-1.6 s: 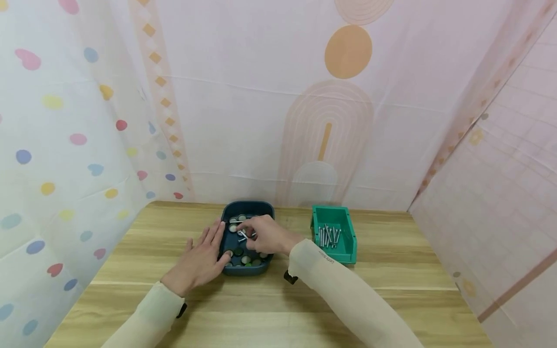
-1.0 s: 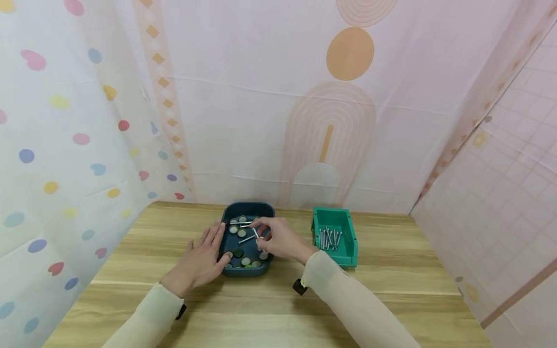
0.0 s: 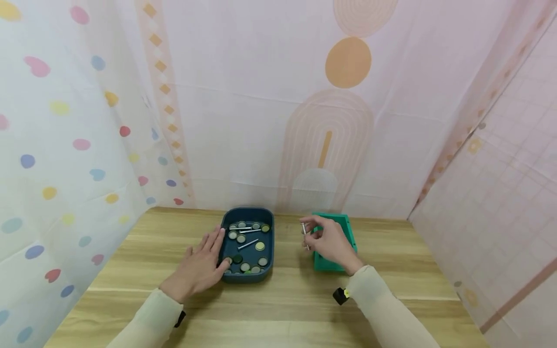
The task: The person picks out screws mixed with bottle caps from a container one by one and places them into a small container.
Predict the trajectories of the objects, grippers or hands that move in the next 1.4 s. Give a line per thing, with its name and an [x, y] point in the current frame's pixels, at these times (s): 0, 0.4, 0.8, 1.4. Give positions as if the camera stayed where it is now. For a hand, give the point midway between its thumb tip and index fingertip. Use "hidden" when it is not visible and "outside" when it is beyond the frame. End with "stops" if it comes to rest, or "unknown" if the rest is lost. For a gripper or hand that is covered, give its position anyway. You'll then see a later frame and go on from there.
silver screw: [305, 237] [316, 231] [329, 227] [332, 237]
right hand: [288, 228] [301, 224] [313, 222] [316, 227]

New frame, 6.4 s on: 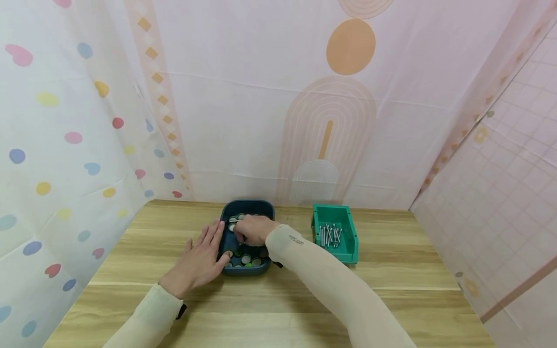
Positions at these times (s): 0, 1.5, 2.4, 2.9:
silver screw: [243, 240] [254, 236] [273, 238] [287, 235]
right hand: [232, 241] [236, 229] [254, 230] [269, 226]

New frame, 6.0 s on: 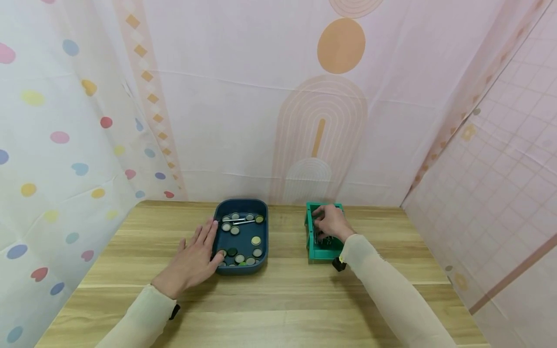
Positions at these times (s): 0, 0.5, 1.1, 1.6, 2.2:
right hand: [301, 218] [302, 215] [293, 211] [273, 214] [246, 214]

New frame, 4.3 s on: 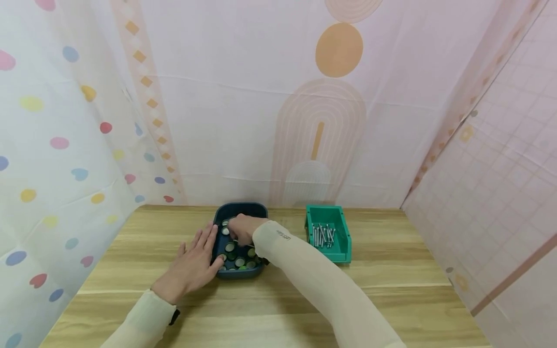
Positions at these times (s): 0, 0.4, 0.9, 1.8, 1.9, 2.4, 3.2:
silver screw: hidden [238, 235] [241, 236] [261, 242] [263, 242] [281, 242] [310, 234]
right hand: [227, 240] [224, 237] [225, 234] [241, 235] [244, 237] [261, 236] [291, 226]

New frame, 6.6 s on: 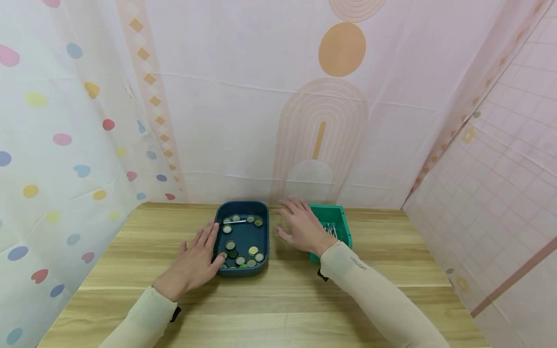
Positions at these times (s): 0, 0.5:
right hand: [263, 218] [239, 217]

